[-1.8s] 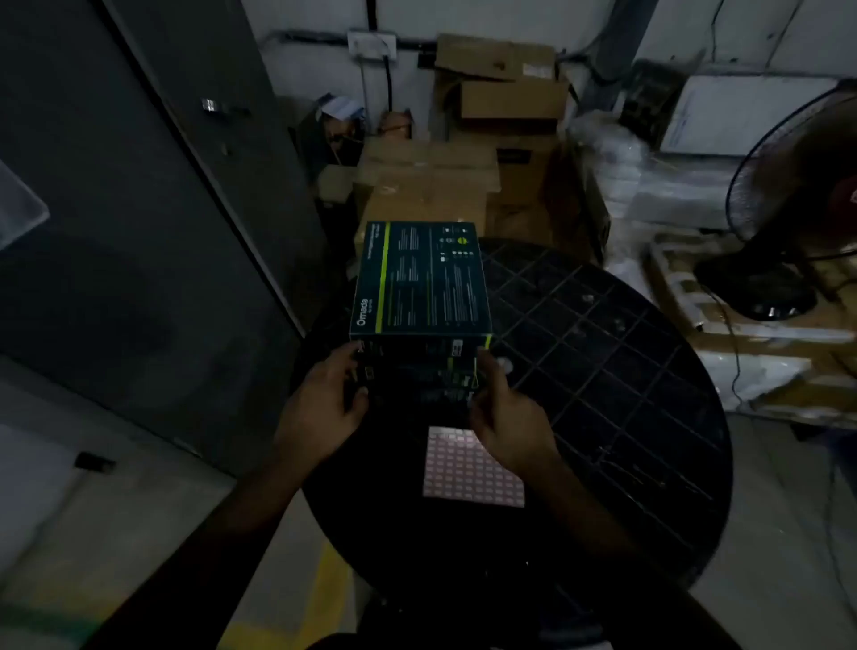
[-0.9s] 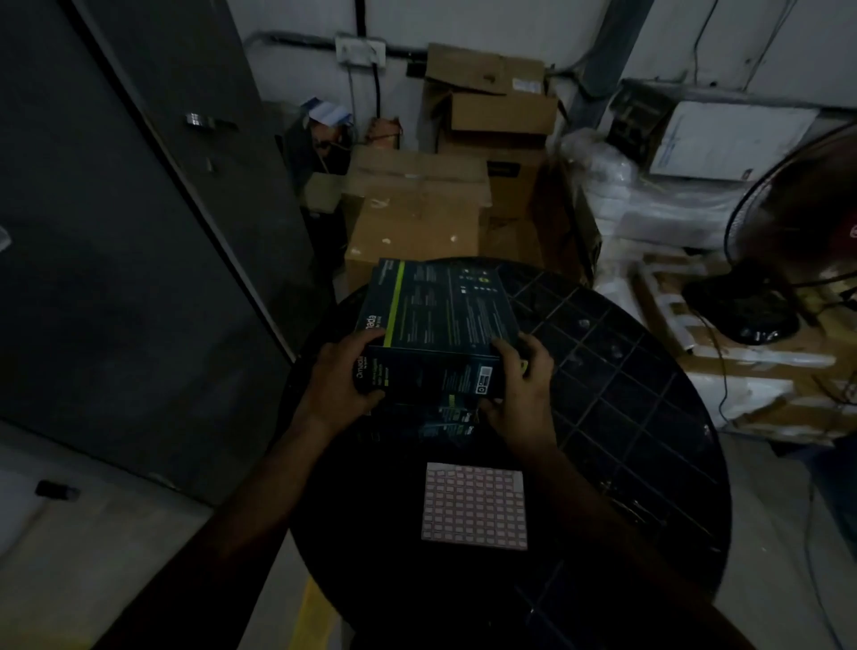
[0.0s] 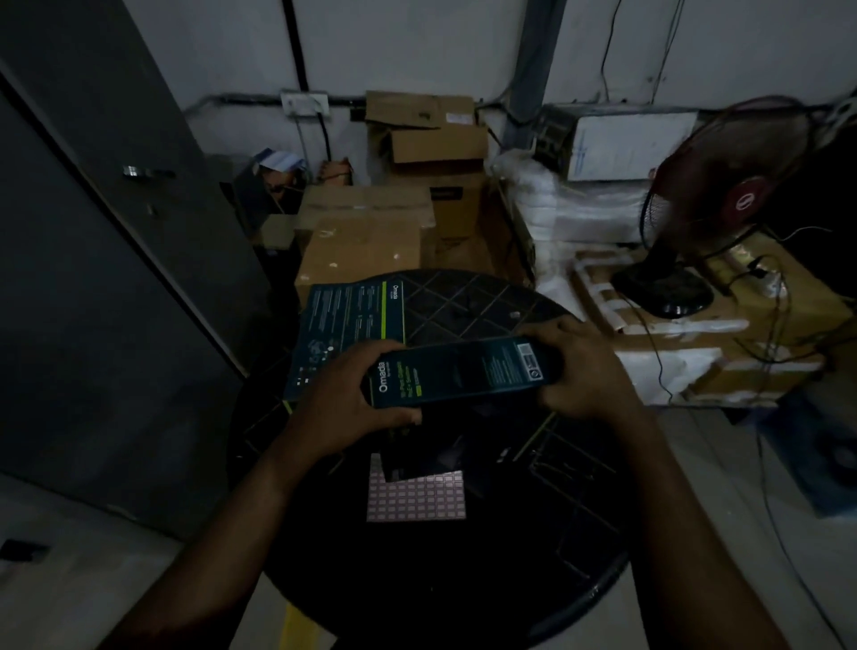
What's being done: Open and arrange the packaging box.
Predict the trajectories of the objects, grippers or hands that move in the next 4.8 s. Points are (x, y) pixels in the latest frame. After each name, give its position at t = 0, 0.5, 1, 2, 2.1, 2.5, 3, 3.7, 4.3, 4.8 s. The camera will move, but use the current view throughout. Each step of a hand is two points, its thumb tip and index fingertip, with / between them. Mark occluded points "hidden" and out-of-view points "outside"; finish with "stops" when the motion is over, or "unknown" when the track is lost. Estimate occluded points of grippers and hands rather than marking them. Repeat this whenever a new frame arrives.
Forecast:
dark teal Omada packaging box: (462, 395) (435, 415) (471, 425) (459, 430) (461, 427) (468, 419) stops
left hand: (424, 418)/(406, 346) (404, 427)/(375, 374) (458, 484)/(443, 424) (413, 429)/(415, 379) (411, 424)/(408, 376) (404, 405)/(399, 388) (400, 402)/(403, 397) (401, 402)/(401, 403) (398, 404)/(400, 405) (437, 410)/(432, 389)
right hand: (525, 386)/(519, 333) (492, 391)/(518, 341) (423, 400)/(440, 399) (490, 417)/(453, 376) (477, 414)/(447, 370) (409, 401)/(409, 391) (424, 407)/(422, 391) (474, 404)/(477, 400) (542, 402)/(547, 391) (559, 400)/(555, 386)

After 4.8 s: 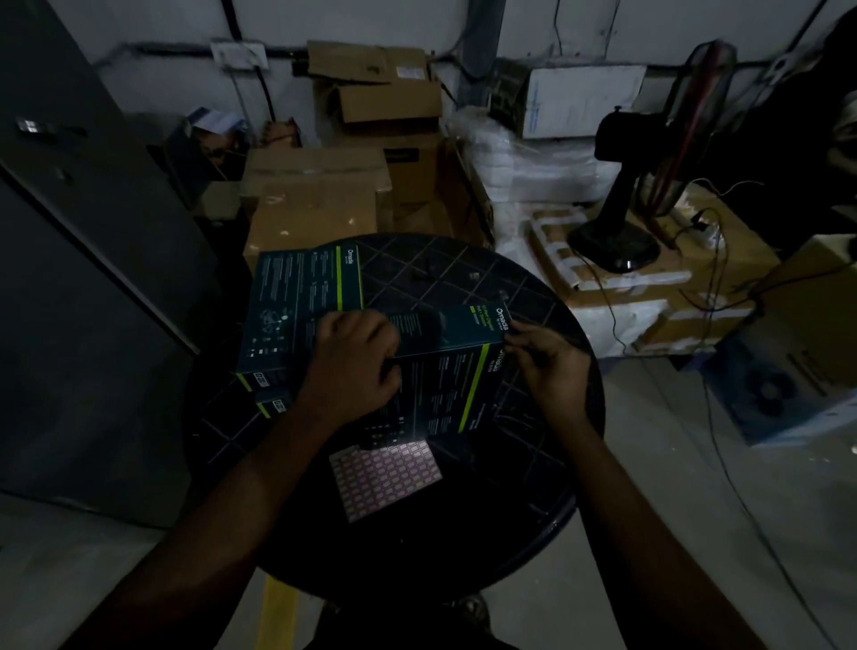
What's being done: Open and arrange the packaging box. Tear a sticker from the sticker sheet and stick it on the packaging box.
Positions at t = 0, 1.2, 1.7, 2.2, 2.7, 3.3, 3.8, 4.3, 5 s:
dark teal Omada packaging box: (422, 371) (349, 354) (343, 349) (352, 350) (357, 327) (359, 318) (359, 318) hidden hidden
red and white sticker sheet: (384, 478) hidden hidden (382, 443) (376, 392) (362, 367) (353, 358) (336, 378) (342, 390)
left hand: (393, 368)/(388, 347) (338, 355)/(349, 300) (335, 347)/(345, 294) (335, 358)/(348, 310) (344, 355)/(349, 345) (341, 344)/(340, 334) (330, 321)/(333, 318) (331, 326)/(338, 322) (334, 329)/(339, 332)

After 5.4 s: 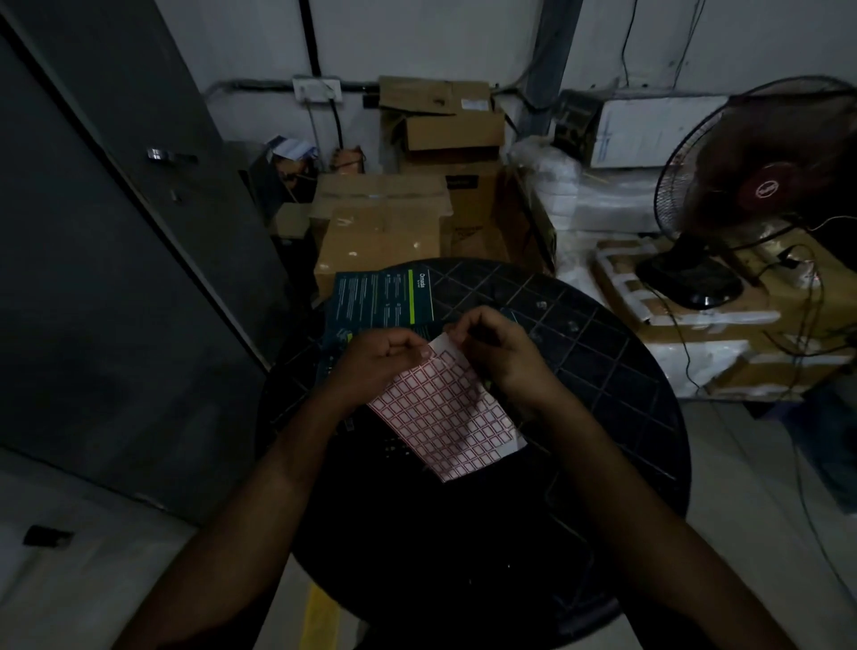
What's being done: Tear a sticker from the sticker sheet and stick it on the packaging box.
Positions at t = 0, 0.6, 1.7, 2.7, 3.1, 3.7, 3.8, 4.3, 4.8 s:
red and white sticker sheet: (446, 410) (514, 502) stops
small red-bordered sticker: (449, 328) hidden hidden (445, 357) stops
left hand: (426, 351)/(431, 356) (430, 365)/(441, 346) (426, 375)/(436, 349) (429, 364)/(433, 351) (427, 363)/(433, 354) (430, 359)/(434, 348) stops
right hand: (458, 337)/(454, 340) (487, 461)/(473, 428) (461, 413)/(461, 393) (447, 359)/(470, 341) (444, 349)/(475, 335) (462, 373)/(477, 339) (454, 368)/(467, 336) (449, 353)/(443, 348) (459, 355)/(450, 334)

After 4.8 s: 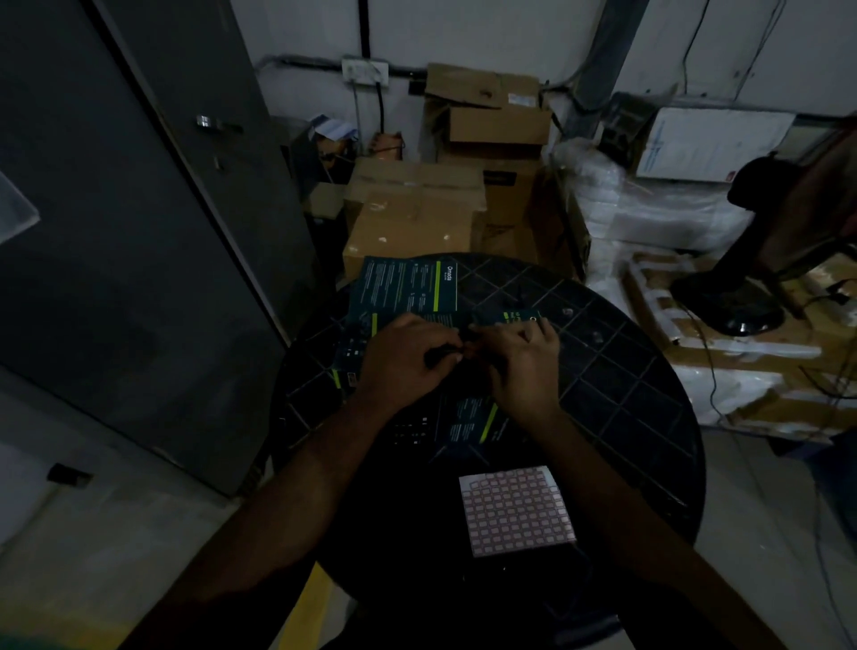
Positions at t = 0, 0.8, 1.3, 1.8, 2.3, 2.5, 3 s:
dark teal Omada packaging box: (453, 382) (449, 380) (450, 376) (452, 378) (517, 370) (517, 383) (443, 398)
left hand: (456, 355)/(459, 344) (423, 362)/(427, 353) (389, 360)/(392, 352) (386, 357)/(390, 341) (462, 370)/(453, 282) (446, 381)/(453, 317) (371, 410)/(363, 362)
right hand: (481, 352)/(474, 330) (494, 357)/(489, 348) (541, 353)/(536, 347) (520, 399)/(539, 328) (474, 357)/(476, 279) (466, 385)/(457, 319) (518, 414)/(493, 334)

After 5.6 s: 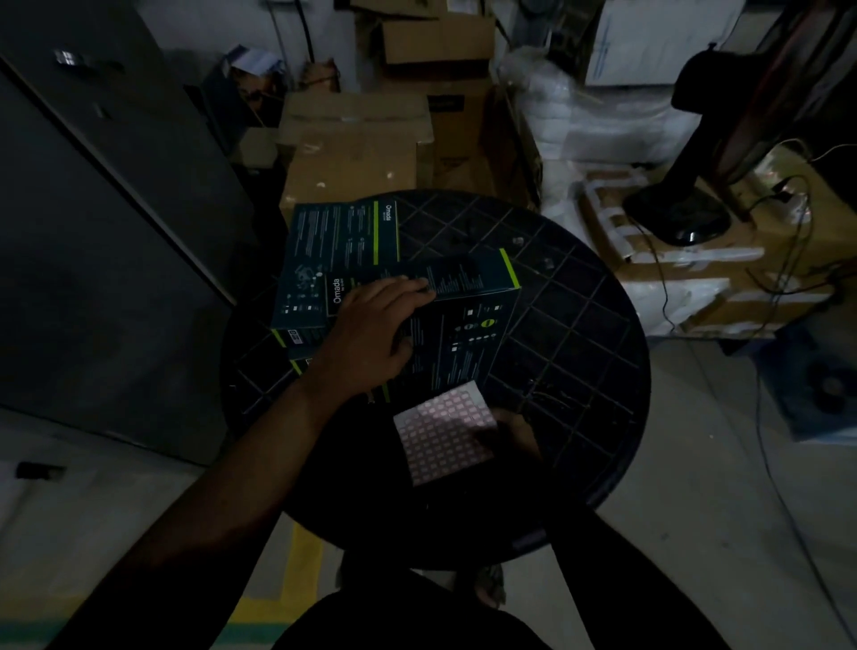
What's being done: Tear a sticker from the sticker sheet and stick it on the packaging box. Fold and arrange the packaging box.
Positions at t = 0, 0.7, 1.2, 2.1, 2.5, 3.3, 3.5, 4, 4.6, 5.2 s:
dark teal Omada packaging box: (426, 326) (404, 344) (404, 344) (404, 344) (404, 344) (404, 344) (404, 344) (404, 344) (404, 344) (409, 328)
red and white sticker sheet: (449, 432) (424, 341) (419, 338) (410, 339) (408, 342) (411, 342) (408, 350) (414, 334) (409, 343) (427, 410)
small red-bordered sticker: hidden hidden hidden hidden hidden hidden hidden hidden (416, 291) (426, 337)
left hand: (405, 343)/(431, 291) (375, 293)/(387, 291) (382, 281)/(393, 278) (393, 292)/(402, 266) (395, 301)/(398, 271) (397, 298)/(399, 275) (396, 297)/(398, 272) (399, 294)/(401, 266) (395, 294)/(398, 267) (386, 288)/(410, 261)
right hand: (472, 431)/(468, 418) (479, 342)/(480, 319) (514, 306)/(543, 294) (409, 306)/(414, 265) (407, 309)/(410, 291) (409, 304)/(409, 291) (418, 299)/(412, 289) (414, 297)/(411, 287) (425, 293)/(414, 281) (432, 366)/(430, 332)

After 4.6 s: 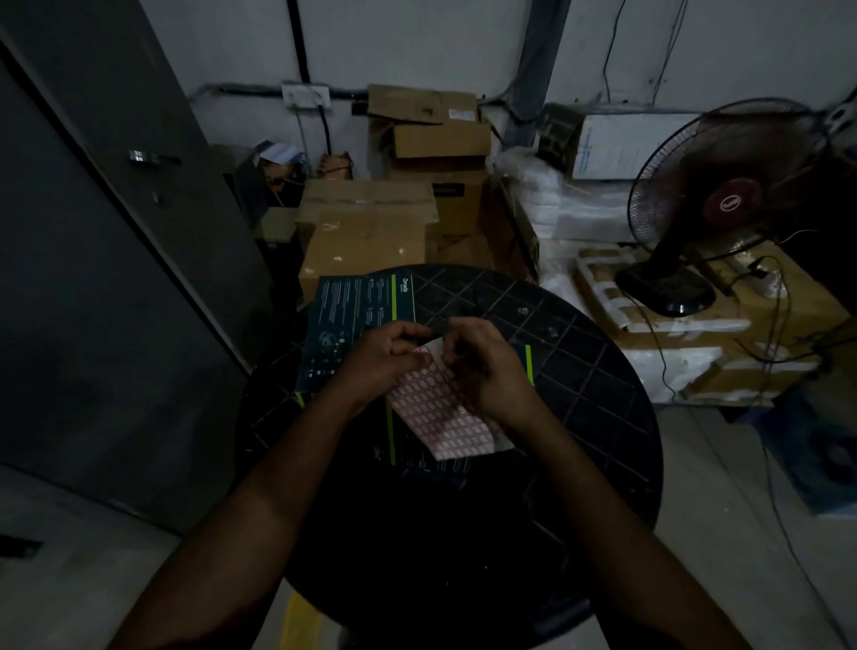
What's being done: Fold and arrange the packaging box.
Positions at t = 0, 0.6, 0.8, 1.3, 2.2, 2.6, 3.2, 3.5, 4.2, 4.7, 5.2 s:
dark teal Omada packaging box: (445, 402) (449, 390) (449, 395) (444, 398) (446, 400) (447, 400) (443, 395) (439, 394) (435, 391) stops
red and white sticker sheet: (446, 405) (463, 470) (466, 481) (447, 507) hidden hidden (445, 520) stops
small red-bordered sticker: (447, 357) (456, 400) hidden hidden hidden hidden (457, 421) (463, 362) (448, 362) (447, 356) (448, 352)
left hand: (427, 359)/(429, 335) (417, 354)/(439, 330) (426, 366)/(449, 345) (428, 371)/(449, 350) (428, 374)/(449, 351) (428, 373)/(449, 351) (431, 370)/(451, 351) (428, 368)/(440, 356) (431, 361)/(441, 351) (431, 359)/(437, 348) (432, 356)/(437, 345)
right hand: (455, 359)/(446, 348) (461, 428)/(461, 395) (468, 457)/(448, 427) (461, 497)/(432, 480) unknown

